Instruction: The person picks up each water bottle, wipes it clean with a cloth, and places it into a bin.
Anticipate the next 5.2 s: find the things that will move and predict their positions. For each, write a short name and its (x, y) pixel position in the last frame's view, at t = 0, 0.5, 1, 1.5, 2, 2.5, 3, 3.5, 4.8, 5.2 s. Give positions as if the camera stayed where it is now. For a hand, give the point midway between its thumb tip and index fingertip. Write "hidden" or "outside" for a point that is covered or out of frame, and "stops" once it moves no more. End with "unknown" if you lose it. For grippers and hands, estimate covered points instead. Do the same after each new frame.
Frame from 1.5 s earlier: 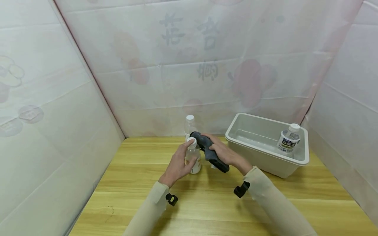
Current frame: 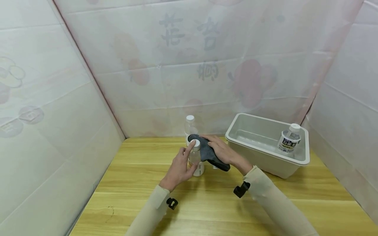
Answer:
dark gray cloth: (209, 153) (207, 154) (205, 155) (204, 156) (204, 157) (204, 158) (205, 159) (206, 159) (209, 164) (209, 164)
right hand: (209, 139) (208, 141) (206, 142) (206, 141) (203, 141) (203, 143) (205, 145) (206, 146) (208, 149) (208, 151)

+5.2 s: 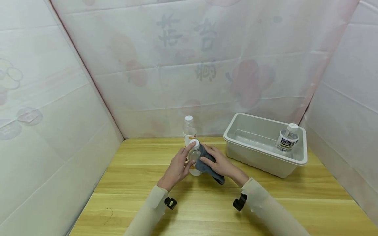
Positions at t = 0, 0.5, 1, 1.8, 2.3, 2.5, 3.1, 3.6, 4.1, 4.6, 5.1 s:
dark gray cloth: (208, 165) (208, 166) (209, 170) (210, 173) (211, 174) (211, 174) (215, 168) (217, 164) (217, 162) (215, 161) (214, 160)
right hand: (207, 151) (207, 153) (208, 156) (208, 159) (208, 161) (208, 161) (213, 156) (216, 151) (215, 149) (212, 148) (211, 148)

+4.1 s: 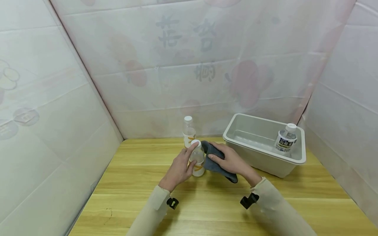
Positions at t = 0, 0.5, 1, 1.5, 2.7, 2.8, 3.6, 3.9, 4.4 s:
dark gray cloth: (217, 162) (214, 161) (213, 160) (211, 161) (208, 162) (209, 162) (209, 164) stops
right hand: (215, 149) (211, 148) (210, 148) (208, 148) (207, 149) (207, 149) stops

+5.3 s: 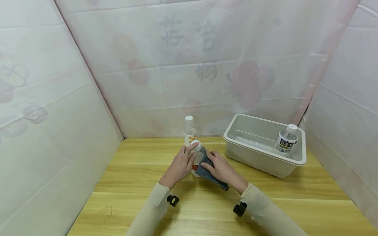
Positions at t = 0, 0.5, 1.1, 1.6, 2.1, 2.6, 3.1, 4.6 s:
clear water bottle with white cap and orange-white label: (197, 159) (197, 160) (198, 159) (197, 159) (198, 159) (198, 159) (197, 159) (200, 147)
dark gray cloth: (210, 170) (210, 171) (211, 172) (211, 175) (211, 176) (212, 177) stops
left hand: (202, 150) (203, 150) (204, 150) (204, 151) (204, 151) (206, 152) (205, 152) (208, 141)
right hand: (208, 157) (209, 158) (210, 160) (209, 163) (210, 164) (210, 167) (209, 171) (223, 157)

